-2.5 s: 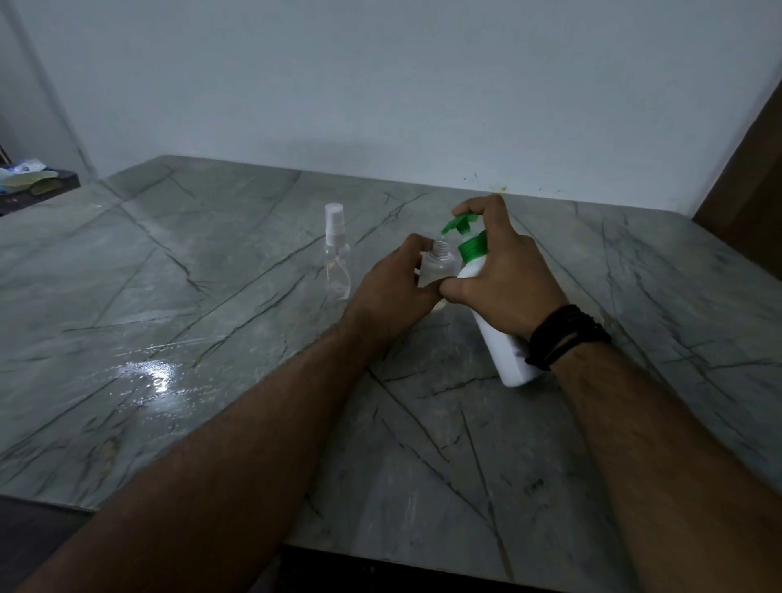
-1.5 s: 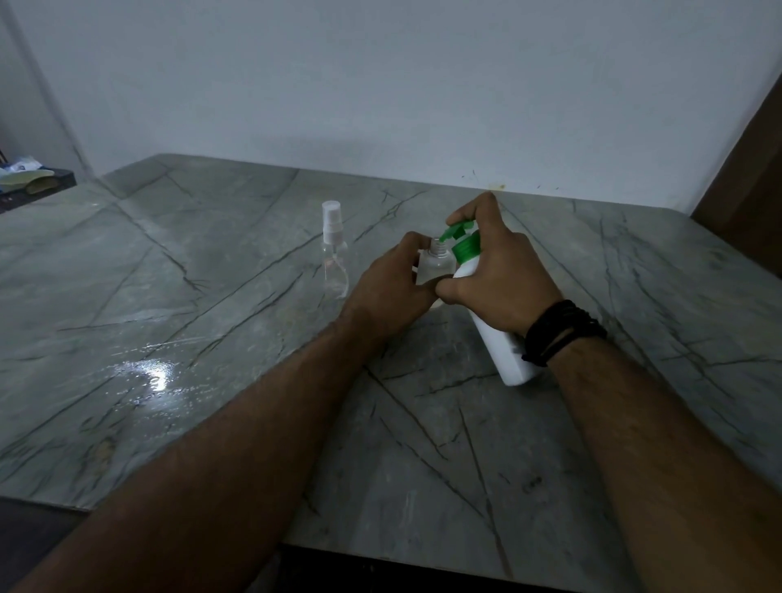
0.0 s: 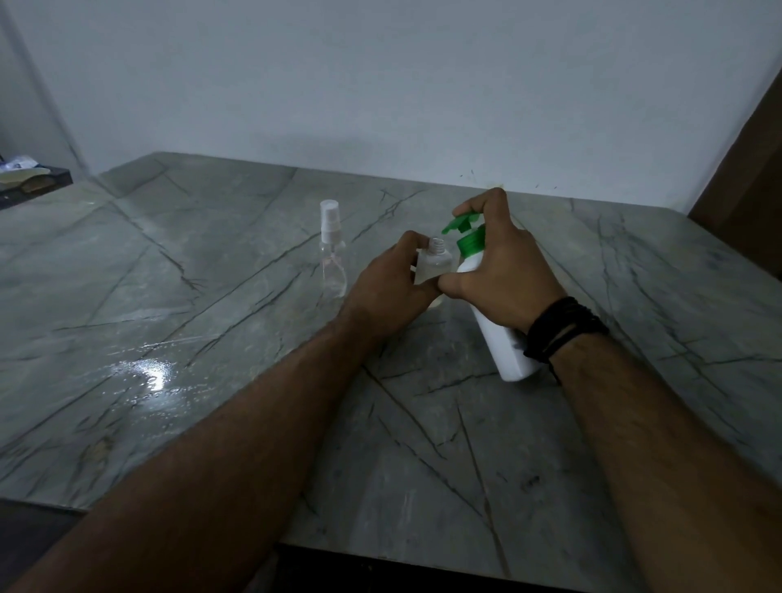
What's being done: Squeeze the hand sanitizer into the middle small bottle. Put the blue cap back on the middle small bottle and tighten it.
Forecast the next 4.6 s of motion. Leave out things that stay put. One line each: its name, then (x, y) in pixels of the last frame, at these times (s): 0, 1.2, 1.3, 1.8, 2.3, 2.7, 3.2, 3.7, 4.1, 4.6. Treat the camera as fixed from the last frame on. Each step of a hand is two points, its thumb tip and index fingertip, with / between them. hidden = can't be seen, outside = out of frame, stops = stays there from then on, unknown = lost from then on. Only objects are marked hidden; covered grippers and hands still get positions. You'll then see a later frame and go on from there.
white Dettol pump bottle with green top: (496, 309) (494, 312) (495, 312) (493, 312) (505, 301) (523, 261) (532, 259) stops
blue spray cap with dip tube: hidden hidden hidden hidden hidden hidden hidden (409, 297) (410, 303) (409, 314)
left hand: (450, 276)/(431, 244) (449, 278)/(430, 246) (450, 278)/(431, 246) (449, 278)/(430, 245) (457, 273)/(433, 239) (455, 269)/(444, 218) (459, 263)/(429, 199) (398, 286)/(408, 259) (411, 308)/(411, 286) (412, 324)/(409, 297)
right hand: (437, 283)/(458, 215) (435, 288)/(451, 218) (435, 287)/(453, 223) (434, 286)/(451, 221) (445, 268)/(477, 193) (468, 224)/(564, 167) (490, 208)/(574, 162) (488, 165)/(525, 108) (430, 247)/(454, 204) (428, 246)/(450, 216)

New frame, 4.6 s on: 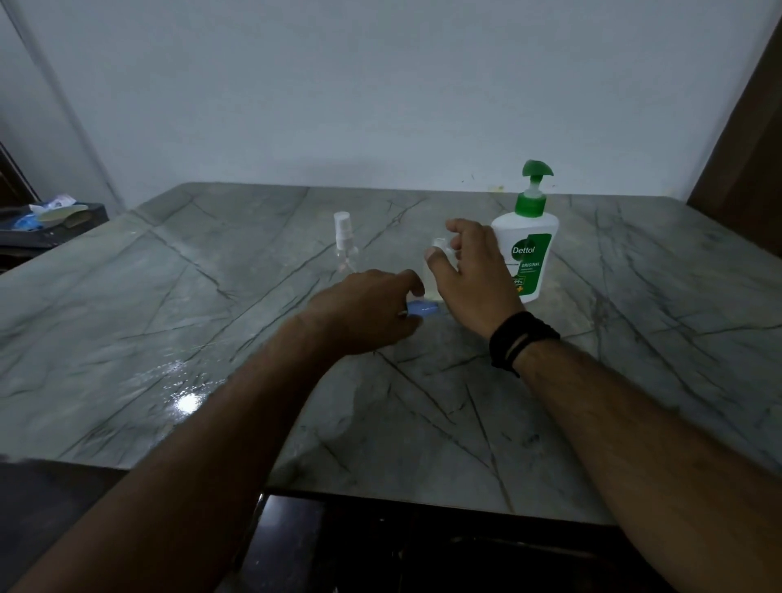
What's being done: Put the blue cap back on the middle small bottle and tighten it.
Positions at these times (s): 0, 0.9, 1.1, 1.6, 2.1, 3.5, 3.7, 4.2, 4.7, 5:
blue spray cap with dip tube: (418, 308) (401, 184) (408, 190) (428, 235) stops
left hand: (421, 316)/(417, 294) (411, 197)/(400, 185) (416, 202)/(406, 188) (437, 243)/(425, 232) (439, 247)/(414, 251) (428, 245)/(411, 228) (437, 244)/(410, 223) (430, 241)/(410, 218) (440, 245)/(408, 217) (428, 248)/(411, 229)
right hand: (431, 247)/(449, 220) (422, 270)/(450, 225) (420, 271)/(450, 226) (414, 275)/(458, 217) stops

